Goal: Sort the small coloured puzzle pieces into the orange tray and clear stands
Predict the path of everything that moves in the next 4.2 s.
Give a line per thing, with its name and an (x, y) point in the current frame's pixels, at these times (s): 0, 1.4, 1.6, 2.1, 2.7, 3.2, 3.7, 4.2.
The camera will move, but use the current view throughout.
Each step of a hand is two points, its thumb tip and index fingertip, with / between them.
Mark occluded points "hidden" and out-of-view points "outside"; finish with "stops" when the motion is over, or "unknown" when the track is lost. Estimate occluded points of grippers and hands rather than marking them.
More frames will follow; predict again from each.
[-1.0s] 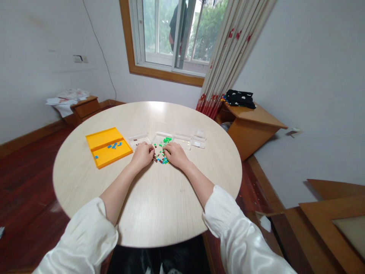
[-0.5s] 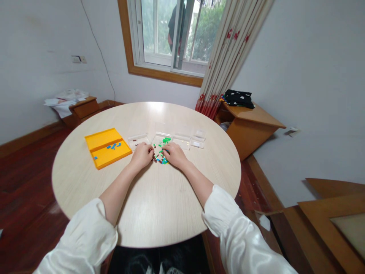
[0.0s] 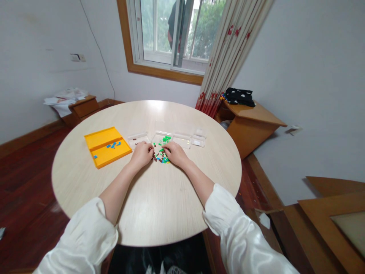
small green puzzle piece: (163, 147) (166, 143) (166, 141) stops
small dark brown puzzle piece: hidden hidden hidden hidden hidden (159, 147) (158, 147) (138, 142)
left hand: (151, 149)/(153, 152) (151, 149)/(153, 152) (151, 148)/(152, 151) (151, 148)/(153, 151) (147, 145)/(151, 145) (159, 147)/(161, 149) (157, 147)/(159, 149) (138, 140)/(140, 142)
right hand: (165, 149)/(160, 149) (167, 145)/(163, 146) (167, 144)/(164, 142) (167, 145)/(163, 141) (165, 144)/(165, 146) (162, 149)/(158, 148) (161, 149)/(157, 146) (160, 156)/(157, 156)

